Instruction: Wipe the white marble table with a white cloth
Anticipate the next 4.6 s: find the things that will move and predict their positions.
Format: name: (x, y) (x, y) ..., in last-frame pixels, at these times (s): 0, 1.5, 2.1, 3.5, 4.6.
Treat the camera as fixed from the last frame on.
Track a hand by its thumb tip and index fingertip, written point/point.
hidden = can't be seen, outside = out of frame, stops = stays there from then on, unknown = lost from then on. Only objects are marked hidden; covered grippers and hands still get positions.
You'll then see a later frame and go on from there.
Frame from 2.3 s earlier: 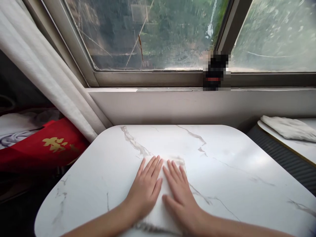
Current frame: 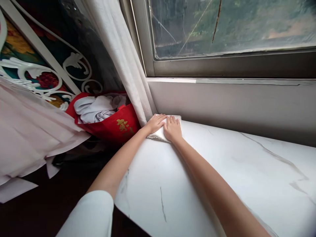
folded white cleaning cloth: (162, 128) (193, 136) (204, 142) (243, 142) outside
left hand: (164, 122)/(167, 117) (193, 130)/(196, 123) (205, 136)/(206, 128) (244, 133)/(244, 128) outside
right hand: (165, 124)/(168, 117) (198, 131)/(198, 123) (209, 138)/(209, 128) (251, 136)/(246, 128) outside

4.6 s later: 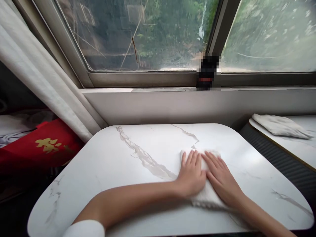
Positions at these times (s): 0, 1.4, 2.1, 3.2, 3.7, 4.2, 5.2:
folded white cleaning cloth: (206, 180) (254, 209) (226, 135) (247, 192) (203, 131) (203, 136) (182, 157)
left hand: (205, 168)/(201, 153) (266, 205)/(244, 176) (226, 130)/(220, 124) (251, 185)/(242, 165) (201, 125)/(200, 121) (201, 129)/(199, 124) (180, 146)/(180, 138)
right hand: (207, 169)/(200, 153) (257, 203)/(246, 179) (226, 129)/(220, 125) (249, 186)/(243, 165) (204, 127)/(201, 122) (203, 132)/(200, 126) (181, 148)/(180, 138)

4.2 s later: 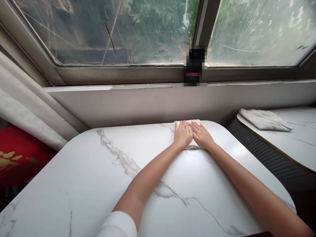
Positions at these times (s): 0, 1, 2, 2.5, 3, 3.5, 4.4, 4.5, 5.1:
folded white cleaning cloth: (192, 135) (169, 160) (162, 160) (140, 222) (137, 135) (135, 139) (107, 179) (113, 153) (97, 138)
left hand: (190, 128)/(188, 122) (167, 148)/(167, 139) (159, 148)/(160, 139) (143, 204)/(148, 178) (134, 129)/(137, 124) (132, 134)/(134, 127) (104, 169)/(111, 154) (111, 147)/(116, 137) (95, 134)/(101, 128)
right hand: (192, 131)/(189, 124) (168, 151)/(167, 139) (161, 150)/(160, 139) (141, 211)/(140, 179) (136, 131)/(137, 123) (134, 135)/(135, 127) (107, 169)/(110, 152) (113, 146)/(116, 135) (94, 135)/(101, 126)

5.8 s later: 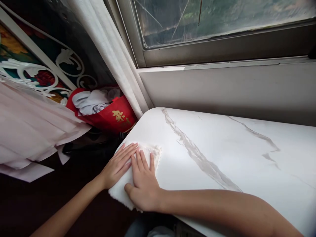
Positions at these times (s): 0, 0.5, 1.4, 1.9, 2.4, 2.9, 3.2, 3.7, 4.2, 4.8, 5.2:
folded white cleaning cloth: (132, 174) (152, 126) (170, 148) (187, 180) (205, 122) (210, 135) (229, 188) (242, 175) (240, 129) (291, 200) outside
left hand: (130, 161)/(139, 149) (153, 120)/(157, 115) (170, 140)/(174, 130) (185, 169)/(193, 151) (204, 116)/(207, 110) (207, 129)/(209, 120) (228, 178)/(231, 159) (239, 163)/(241, 149) (240, 122)/(240, 114) (296, 191)/(285, 164) outside
right hand: (123, 185)/(131, 155) (153, 120)/(157, 113) (171, 144)/(172, 130) (190, 172)/(190, 150) (210, 116)/(210, 109) (214, 130)/(211, 120) (234, 182)/(228, 159) (248, 166)/(242, 148) (246, 123)/(242, 114) (299, 191)/(286, 164) outside

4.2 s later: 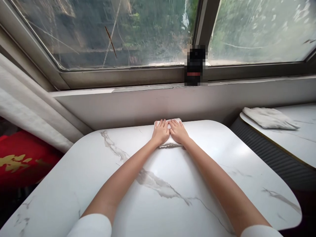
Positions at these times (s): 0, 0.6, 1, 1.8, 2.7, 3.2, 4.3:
folded white cleaning cloth: (170, 134) (194, 176) (217, 217) (198, 131) (252, 192) (218, 136) (234, 207)
left hand: (167, 128)/(168, 122) (195, 168)/(190, 152) (226, 219)/(215, 184) (199, 127)/(197, 119) (259, 188)/(244, 163) (221, 132)/(216, 123) (238, 204)/(233, 174)
right hand: (171, 128)/(169, 122) (195, 167)/(188, 152) (221, 206)/(213, 181) (200, 123)/(195, 119) (254, 178)/(240, 161) (220, 129)/(214, 123) (233, 196)/(232, 172)

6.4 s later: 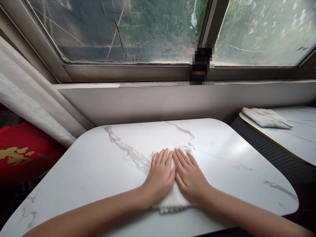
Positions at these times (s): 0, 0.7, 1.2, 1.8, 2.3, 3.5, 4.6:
folded white cleaning cloth: (174, 181) (157, 132) (148, 206) (133, 147) (128, 135) (99, 142) (50, 231)
left hand: (173, 167)/(173, 152) (155, 126)/(155, 121) (145, 189)/(150, 169) (130, 139)/(132, 131) (127, 129)/(129, 122) (96, 135)/(101, 128) (49, 209)/(66, 184)
right hand: (176, 171)/(171, 154) (158, 128)/(156, 121) (147, 201)/(145, 171) (132, 139)/(133, 130) (128, 129)/(130, 121) (96, 135)/(102, 126) (42, 227)/(59, 187)

